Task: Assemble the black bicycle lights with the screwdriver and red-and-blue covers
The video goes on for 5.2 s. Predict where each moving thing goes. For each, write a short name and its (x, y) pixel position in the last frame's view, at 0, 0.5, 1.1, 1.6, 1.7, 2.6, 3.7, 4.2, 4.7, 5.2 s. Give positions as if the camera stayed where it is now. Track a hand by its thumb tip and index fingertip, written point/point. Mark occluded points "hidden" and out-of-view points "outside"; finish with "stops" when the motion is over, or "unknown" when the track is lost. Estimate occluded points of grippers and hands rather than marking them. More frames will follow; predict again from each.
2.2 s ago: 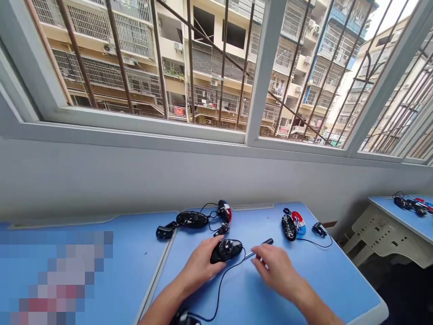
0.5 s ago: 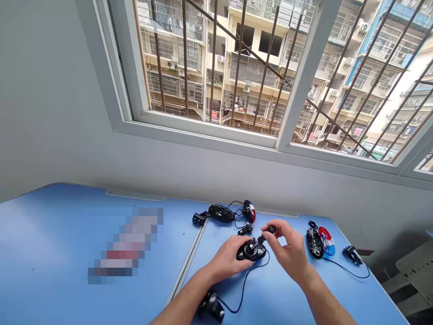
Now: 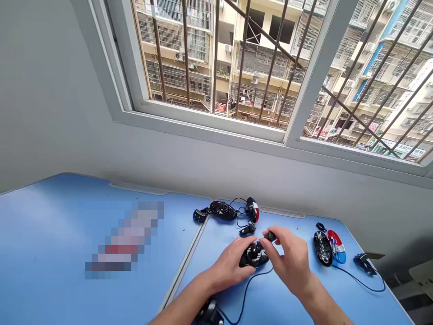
left hand: (247, 270)/(261, 250) (250, 271)/(259, 253) (249, 270)/(259, 250) (250, 270)/(259, 249) (250, 271)/(259, 250) (257, 255)/(260, 259) (257, 256)/(260, 261) (255, 259)/(252, 265) stops
right hand: (265, 238)/(264, 236) (262, 242)/(263, 243) (265, 237)/(262, 229) (267, 237)/(261, 226) (267, 236)/(261, 225) (262, 243)/(255, 229) (262, 239)/(258, 229) (264, 240)/(258, 231) (264, 238)/(260, 230) (267, 238)/(262, 235)

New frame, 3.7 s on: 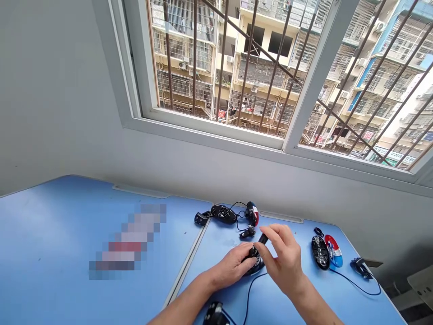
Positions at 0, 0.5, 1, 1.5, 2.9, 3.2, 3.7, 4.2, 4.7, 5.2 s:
left hand: (257, 258)/(259, 263) (255, 261)/(252, 266) stops
right hand: (262, 239)/(259, 229) (264, 240)/(259, 231) (265, 238)/(260, 231) (267, 238)/(262, 235) (270, 242)/(266, 235) (268, 245)/(259, 240) (270, 245)/(262, 239) (269, 244)/(263, 237) (271, 243)/(261, 235) (268, 240)/(259, 232)

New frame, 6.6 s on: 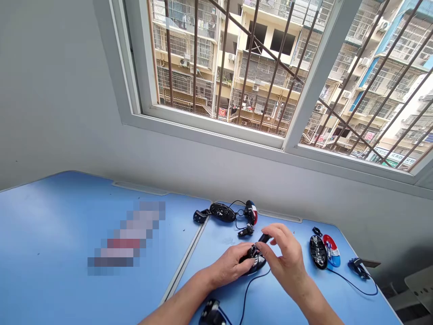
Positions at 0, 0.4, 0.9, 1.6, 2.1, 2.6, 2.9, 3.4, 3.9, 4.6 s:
right hand: (264, 240)/(261, 232) (267, 243)/(260, 234) (269, 245)/(260, 236) (266, 244)/(258, 236) (263, 247)/(257, 234) (264, 249)/(254, 236) (266, 243)/(258, 236) (263, 243)/(258, 236) (266, 243)/(258, 233) (269, 246)/(259, 236)

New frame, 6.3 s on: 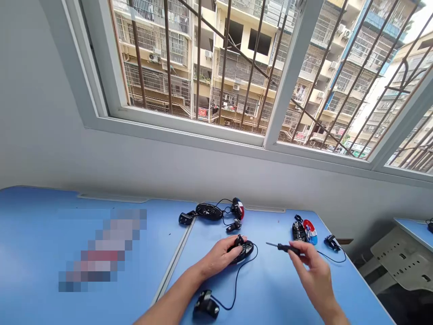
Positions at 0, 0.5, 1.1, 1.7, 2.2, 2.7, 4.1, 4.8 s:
black bicycle light with cable: (242, 251) (242, 252) (238, 250) (238, 254) (232, 243) (238, 240) stops
black-handled screwdriver: (284, 247) (281, 270) hidden hidden (282, 266) stops
small black mounting clip: (239, 241) (240, 242) (241, 245) (243, 249) (254, 243) (251, 238) (246, 245) (245, 245)
left hand: (242, 246)/(249, 246) (243, 250)/(249, 246) (238, 262)/(245, 253) (239, 263)/(247, 242) (227, 254)/(240, 236) (239, 242)/(243, 237) (247, 244)/(250, 248) (245, 243)/(248, 250)
right hand: (292, 251)/(292, 245) (287, 278)/(286, 274) (246, 249)/(235, 238) (245, 250)/(239, 248) (248, 245)/(250, 246) (251, 237)/(247, 240) (250, 251)/(242, 244) (251, 239)/(245, 249)

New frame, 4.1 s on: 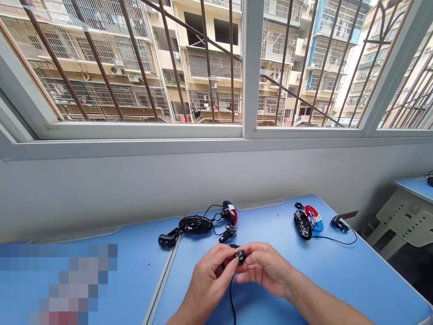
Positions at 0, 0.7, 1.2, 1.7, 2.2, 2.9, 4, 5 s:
small black mounting clip: (240, 257) (239, 258) (238, 255) (243, 260) (256, 238) (282, 203) (284, 208) (284, 208)
right hand: (244, 265)/(235, 257) (242, 251)/(239, 262) (239, 248)/(242, 259) (242, 250)/(254, 262) (255, 243)/(256, 235) (280, 203)/(281, 199) (278, 202)/(279, 198) (269, 223)/(265, 226)

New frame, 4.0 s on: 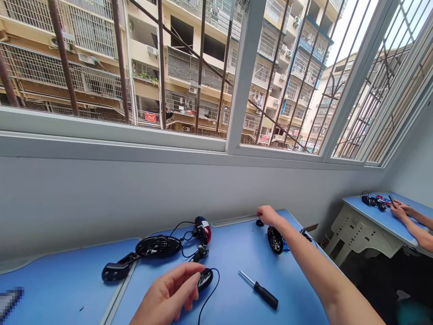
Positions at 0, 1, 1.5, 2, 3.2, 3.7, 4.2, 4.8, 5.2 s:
black bicycle light with cable: (204, 279) (204, 279) (193, 286) hidden (206, 296) (211, 305) (207, 297) (211, 303) (211, 303)
black-handled screwdriver: (260, 290) (260, 290) (260, 290) (260, 290) (260, 290) (261, 272) (224, 260) (223, 266) (221, 273)
left hand: (206, 270)/(206, 271) (185, 270)/(191, 274) (165, 293)/(183, 284) unknown
right hand: (254, 219)/(255, 215) (246, 241)/(242, 245) (207, 296)/(202, 269) (226, 300)/(217, 279) (243, 315)/(232, 301) (262, 267)/(260, 266) (238, 250)/(238, 238) (235, 262)/(233, 247) (233, 269)/(228, 250)

